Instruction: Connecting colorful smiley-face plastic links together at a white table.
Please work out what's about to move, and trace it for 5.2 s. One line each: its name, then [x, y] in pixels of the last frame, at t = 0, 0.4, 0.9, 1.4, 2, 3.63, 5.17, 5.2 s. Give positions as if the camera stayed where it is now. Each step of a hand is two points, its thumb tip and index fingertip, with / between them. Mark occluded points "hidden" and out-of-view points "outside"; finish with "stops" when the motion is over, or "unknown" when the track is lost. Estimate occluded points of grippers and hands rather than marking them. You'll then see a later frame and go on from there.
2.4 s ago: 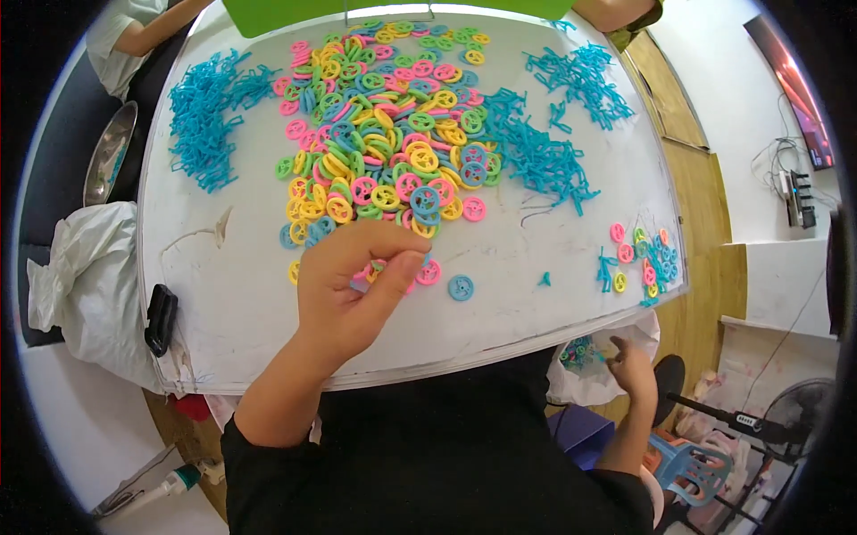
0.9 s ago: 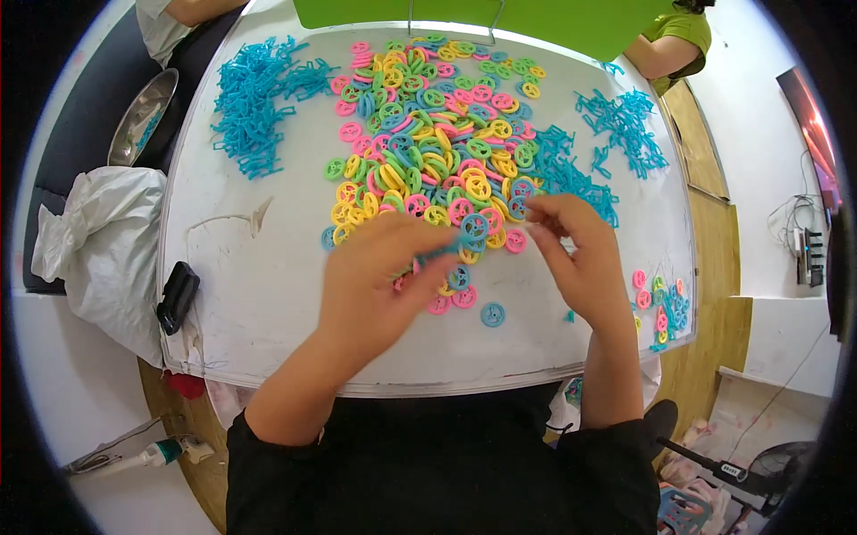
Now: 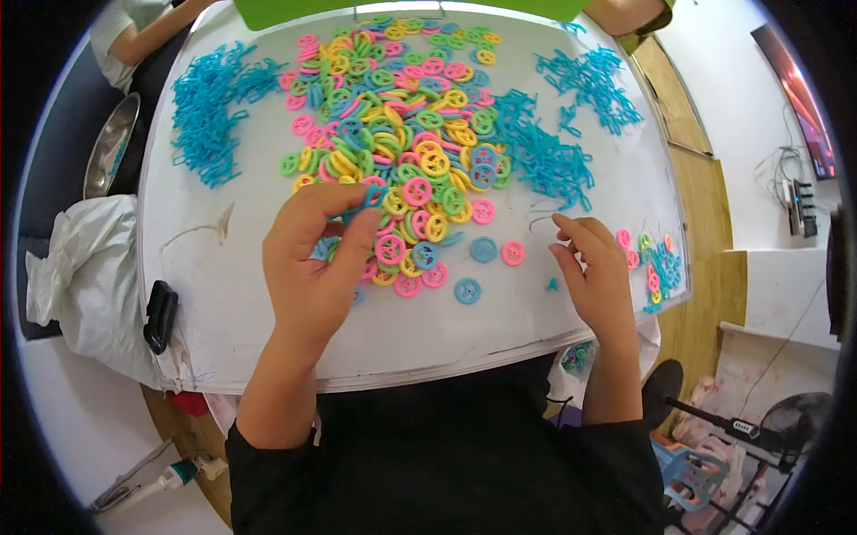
blue plastic bicycle-shaped frame: [367, 201] [361, 204] [371, 202] [380, 207] [422, 233] [440, 267] [422, 240] [422, 240]
light blue smiley-face wheel: [483, 249] [483, 249] [483, 249] [483, 249] [514, 238] [482, 266] [448, 249] [450, 252]
pink smiley-face wheel: [513, 253] [523, 256] [640, 261] stops
left hand: [372, 221]/[366, 196] [364, 222]/[360, 201] [371, 221]/[365, 197] [379, 221]/[374, 198] [420, 245]/[418, 221] [447, 285]/[435, 238] [409, 242]/[418, 220] [407, 239]/[414, 217]
right hand: [555, 250]/[556, 219] [515, 263]/[521, 243] [655, 263]/[661, 247] [530, 247]/[524, 226] [508, 241]/[502, 219] [479, 288]/[469, 245] [477, 261]/[477, 235] [474, 265]/[474, 238]

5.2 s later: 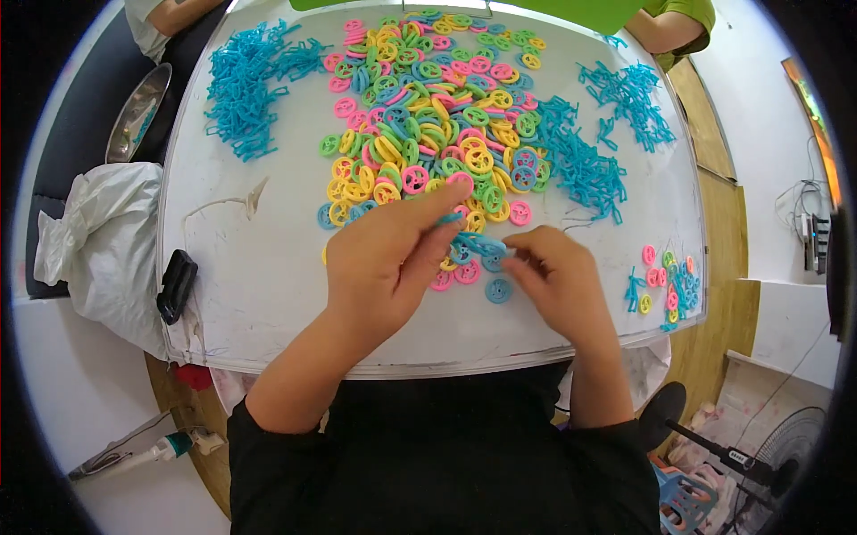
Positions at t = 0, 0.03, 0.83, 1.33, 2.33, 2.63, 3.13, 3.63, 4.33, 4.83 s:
blue plastic bicycle-shaped frame: [463, 234] [463, 234] [486, 258] [484, 254] [486, 274] [491, 270] [595, 324] hidden hidden hidden
light blue smiley-face wheel: [486, 246] [487, 249] [510, 285] [511, 280] [488, 297] [486, 293] [577, 293] hidden hidden hidden
light blue smiley-face wheel: [494, 261] [494, 261] [511, 247] [503, 238] [509, 256] [504, 255] [618, 323] hidden hidden hidden
left hand: [450, 235]/[462, 214] [447, 232]/[457, 210] [477, 258]/[480, 239] [475, 259]/[477, 239] [478, 278]/[473, 258] [484, 266]/[475, 255] [486, 292]/[488, 257] [485, 258]/[493, 247] [420, 204]/[423, 192] [403, 199]/[402, 178]
right hand: [508, 261]/[511, 235] [504, 265]/[507, 238] [516, 243]/[511, 232] [510, 230]/[508, 230] [503, 282]/[502, 226] [503, 270]/[502, 225] [610, 322]/[605, 312] [636, 375]/[639, 373] [521, 281]/[516, 252] [554, 220]/[551, 198]

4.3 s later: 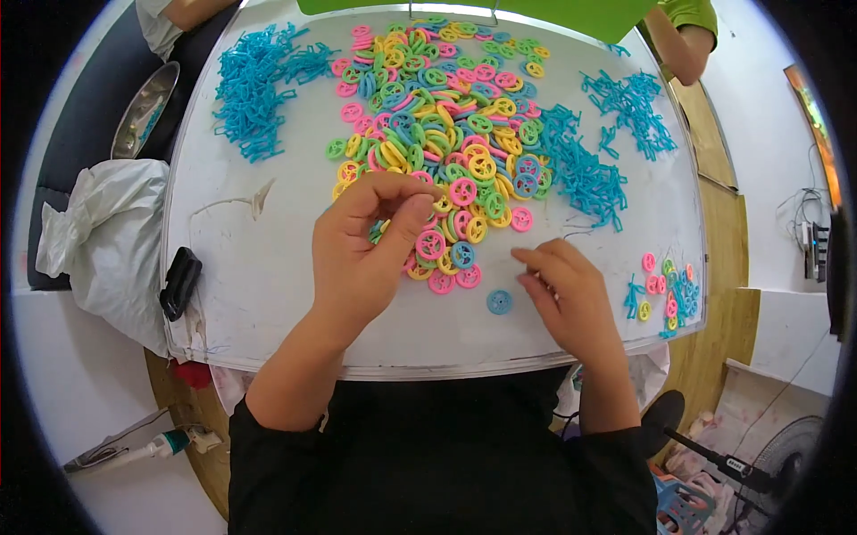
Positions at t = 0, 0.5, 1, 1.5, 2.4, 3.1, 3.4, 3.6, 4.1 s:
green smiley-face wheel: [494, 206] [494, 206] [494, 206] [505, 216] [633, 255] hidden hidden hidden hidden
blue plastic bicycle-shaped frame: hidden hidden hidden hidden hidden hidden hidden [530, 253] [501, 254]
left hand: [425, 206]/[429, 195] [409, 201]/[409, 181] [417, 209]/[418, 192] [418, 207]/[419, 190] [419, 212]/[420, 195] [461, 230]/[463, 214] [474, 240]/[473, 217] [507, 275]/[510, 236] [507, 270]/[505, 250]
right hand: [522, 285]/[518, 256] [555, 225]/[552, 204] [561, 229]/[564, 205] [510, 226]/[509, 205] [619, 245]/[619, 234] [609, 204]/[610, 202] [614, 205]/[612, 205] [562, 252]/[560, 251] [522, 269]/[521, 257]

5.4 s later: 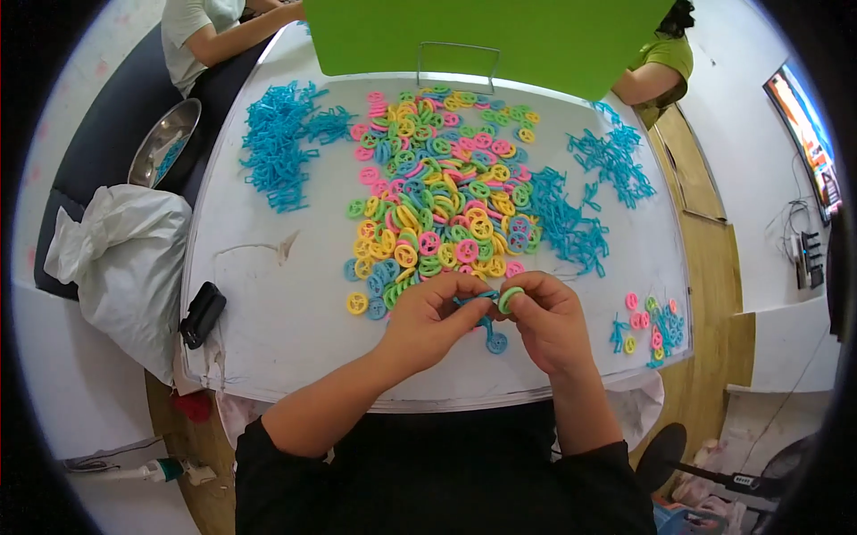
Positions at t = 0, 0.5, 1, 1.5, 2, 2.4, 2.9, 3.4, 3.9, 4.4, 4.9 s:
green smiley-face wheel: [510, 300] [506, 301] [511, 301] [505, 308] [508, 309] [494, 299] [494, 348] [476, 341] [467, 330] stops
blue plastic bicycle-shaped frame: [481, 308] [488, 312] [487, 322] [482, 326] [485, 313] [471, 322] [508, 325] [489, 309] [482, 293] [479, 295] [480, 286]
green smiley-face wheel: hidden hidden hidden hidden hidden hidden [530, 247] [536, 243] [544, 263] [506, 294] [500, 288]
left hand: [484, 306]/[489, 294] [486, 315]/[490, 300] [485, 321]/[486, 307] [482, 319]/[480, 307] [486, 320]/[483, 312] [482, 303]/[473, 304] [502, 337]/[498, 296] [486, 319]/[490, 299] [477, 307]/[478, 288] [480, 309]/[482, 288] [475, 303]/[477, 287]
right hand: [515, 296]/[512, 287] [508, 293]/[508, 295] [508, 302]/[507, 284] [501, 328]/[504, 286] [508, 322]/[503, 291] [499, 357]/[488, 341] [509, 345]/[519, 326] [542, 250]/[542, 229] [550, 268]/[547, 252] [513, 287]/[510, 287] [509, 279]/[506, 282]

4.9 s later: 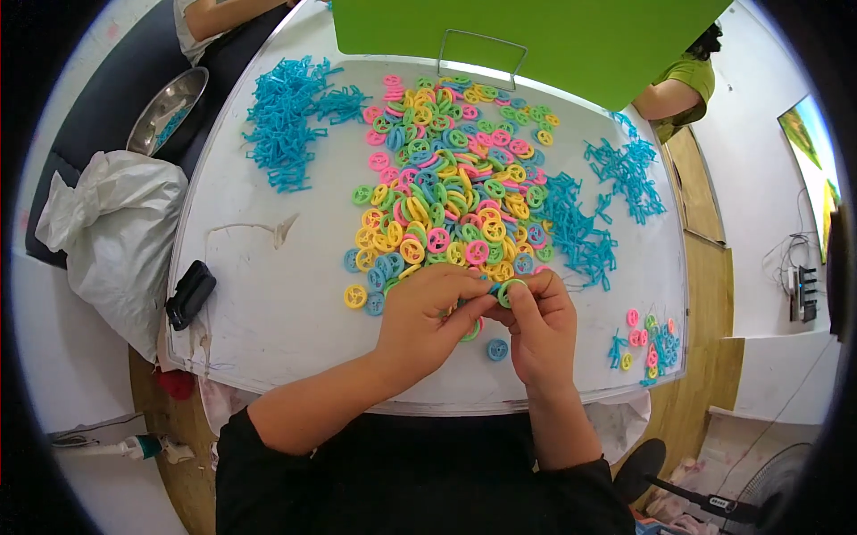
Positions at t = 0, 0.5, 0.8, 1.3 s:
blue plastic bicycle-shaped frame: [487, 288] [500, 313] [492, 312] [486, 314]
green smiley-face wheel: [510, 293] [515, 310] stops
left hand: [481, 305]/[484, 289] [493, 319]/[499, 297] [495, 327]/[500, 296] [493, 329]/[495, 296]
right hand: [518, 283]/[514, 286] [521, 292]/[518, 288] [517, 313]/[515, 285] [514, 331]/[519, 290]

